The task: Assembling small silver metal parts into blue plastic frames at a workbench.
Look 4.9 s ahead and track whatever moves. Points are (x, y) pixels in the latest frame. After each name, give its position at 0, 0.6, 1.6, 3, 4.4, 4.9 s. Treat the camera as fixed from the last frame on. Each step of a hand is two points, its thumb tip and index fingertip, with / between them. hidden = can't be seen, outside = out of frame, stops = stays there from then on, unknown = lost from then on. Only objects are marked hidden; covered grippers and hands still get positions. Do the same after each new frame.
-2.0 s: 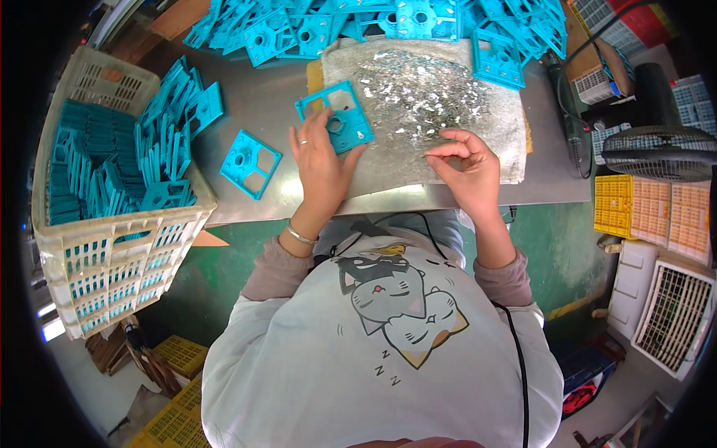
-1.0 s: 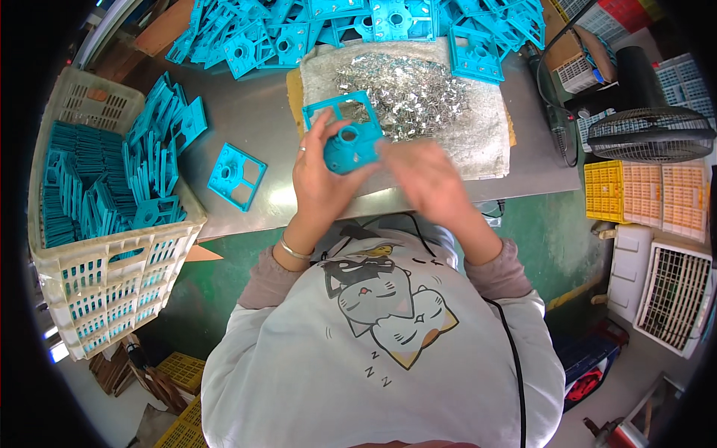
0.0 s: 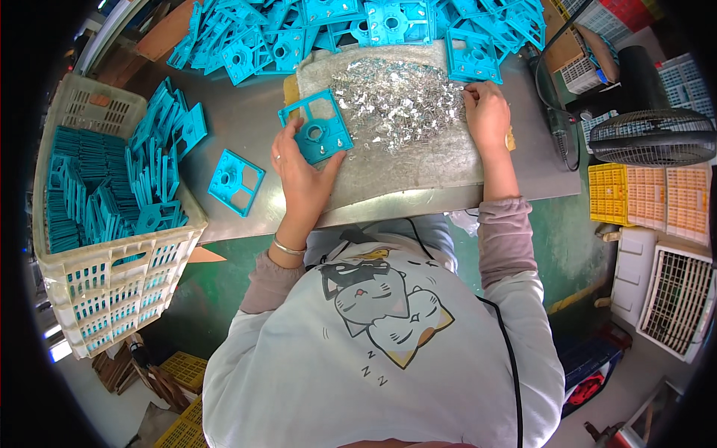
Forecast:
small silver metal part: hidden (478, 103) (488, 131) (455, 145) (434, 154) (417, 164)
left hand: (341, 154)/(299, 118) (342, 151)/(301, 114) (433, 138)/(434, 136) (442, 154)/(447, 145) (395, 168)/(397, 164) (408, 171)/(412, 163)
right hand: (466, 93)/(469, 91) (487, 109)/(477, 97) (494, 135)/(489, 128) (458, 150)/(456, 141) (435, 159)/(444, 141) (421, 167)/(432, 139)

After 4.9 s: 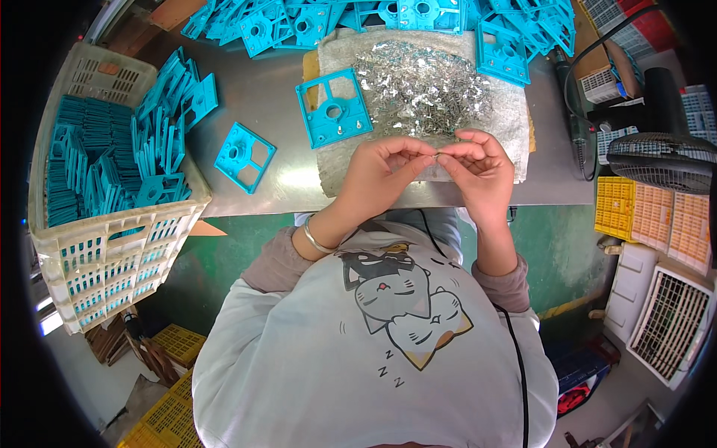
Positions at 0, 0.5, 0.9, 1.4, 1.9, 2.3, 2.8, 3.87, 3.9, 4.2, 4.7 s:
blue square plastic frame: (334, 108) (334, 108) (350, 108) (396, 118) (399, 119) (414, 123) (423, 121) (375, 105) (375, 105) (363, 101) (333, 94)
small silver metal part: (437, 155) (423, 162) (415, 151) hidden hidden hidden hidden hidden hidden hidden hidden
left hand: (428, 161)/(432, 153) (407, 160)/(405, 140) (375, 146)/(344, 99) (404, 155)/(398, 101) (425, 172)/(392, 92) (431, 172)/(413, 103) (387, 157)/(401, 162) (360, 151)/(371, 150) (359, 151)/(370, 150) (352, 145)/(360, 145) (317, 123)/(326, 131)
right hand: (441, 158)/(455, 131) (429, 168)/(442, 133) (419, 155)/(432, 128) (396, 168)/(399, 152) (464, 133)/(464, 118) (418, 151)/(444, 118) (424, 142)/(449, 118) (373, 155)/(378, 148) (373, 156)/(377, 148) (388, 140)/(393, 136) (451, 104)/(451, 101)

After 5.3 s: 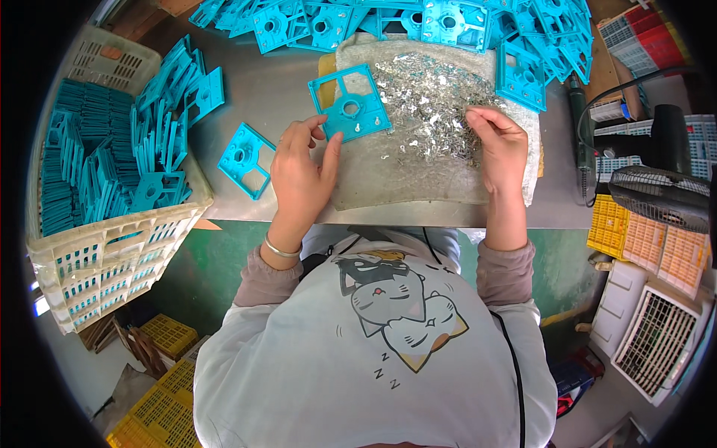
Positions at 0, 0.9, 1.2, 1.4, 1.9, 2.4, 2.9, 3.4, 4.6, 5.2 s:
left hand: (338, 138)/(324, 122) (381, 156)/(377, 141) (382, 160)/(378, 145) (387, 157)/(384, 143) (436, 135)/(449, 117) (412, 167)/(428, 152) (408, 164)/(419, 152) (425, 142)/(427, 133) (416, 161)/(418, 156) (416, 135)/(428, 121)
right hand: (467, 116)/(468, 109) (460, 128)/(461, 118) (460, 130)/(457, 121) (483, 125)/(483, 119) (499, 128)/(497, 117) (464, 125)/(463, 120) (444, 126)/(444, 122) (440, 137)/(443, 130) (428, 161)/(435, 155) (464, 137)/(467, 137)

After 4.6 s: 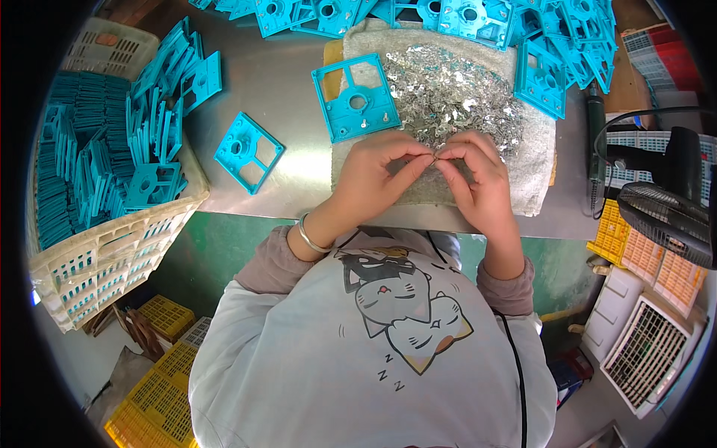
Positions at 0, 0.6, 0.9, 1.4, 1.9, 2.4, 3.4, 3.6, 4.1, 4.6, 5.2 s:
blue square plastic frame: (356, 97) (356, 97) (356, 97) (356, 97) (356, 97) (356, 97) (356, 97) (356, 97) (356, 94) (345, 103) (343, 112)
left hand: (425, 164)/(428, 158) (427, 133)/(440, 119) (414, 145)/(428, 133) (415, 143)/(421, 134) (414, 143)/(420, 129) (416, 153)/(415, 146) (409, 157)/(410, 148) (409, 158)/(410, 149) (390, 143)/(386, 115) (370, 140)/(346, 99) (367, 150)/(343, 108)
right hand: (438, 164)/(446, 159) (477, 139)/(481, 139) (487, 133)/(490, 132) (446, 141)/(446, 136) (462, 155)/(468, 150) (448, 144)/(451, 138) (442, 141)/(443, 138) (445, 144)/(452, 141) (463, 129)/(465, 123) (403, 83)/(395, 69) (459, 114)/(457, 106)

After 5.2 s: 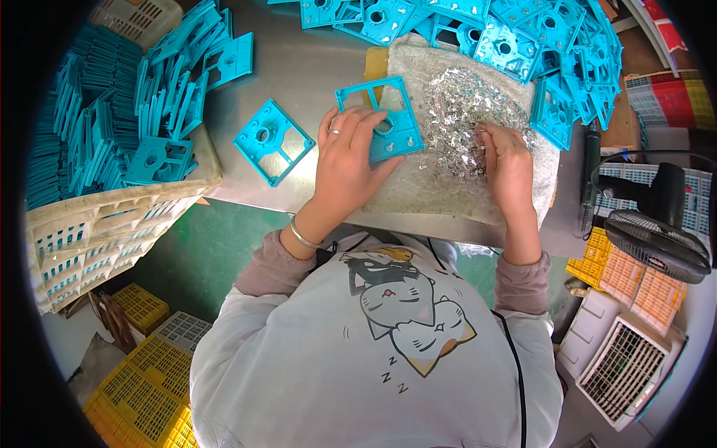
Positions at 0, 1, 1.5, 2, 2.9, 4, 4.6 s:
left hand: (396, 158)/(386, 114) (410, 171)/(407, 129) (434, 160)/(442, 143) (443, 148)/(445, 145) (478, 161)/(480, 153) (452, 147)/(454, 141) (459, 163)/(460, 157)
right hand: (481, 136)/(480, 128) (481, 148)/(482, 124) (487, 164)/(486, 148) (495, 165)/(496, 158) (654, 306)/(610, 323) (629, 392)/(599, 399) (649, 371)/(618, 377)

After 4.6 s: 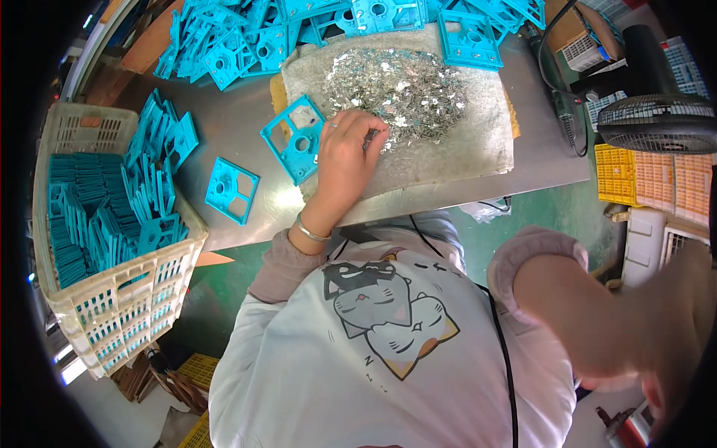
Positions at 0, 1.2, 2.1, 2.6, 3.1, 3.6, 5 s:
small silver metal part: hidden hidden hidden (417, 99) (412, 104) (408, 117) (430, 127)
left hand: (382, 138)/(377, 132) (387, 119)/(393, 111) (381, 118)/(385, 103) (396, 114)/(397, 101) (401, 112)/(401, 102) (404, 121)/(405, 108) (390, 133)/(388, 132)
right hand: (699, 294)/(658, 313) (456, 95)/(454, 89) (424, 106)/(423, 102) (423, 101)/(423, 99) (419, 107)/(411, 107) (417, 118)/(418, 120) (434, 127)/(440, 126)

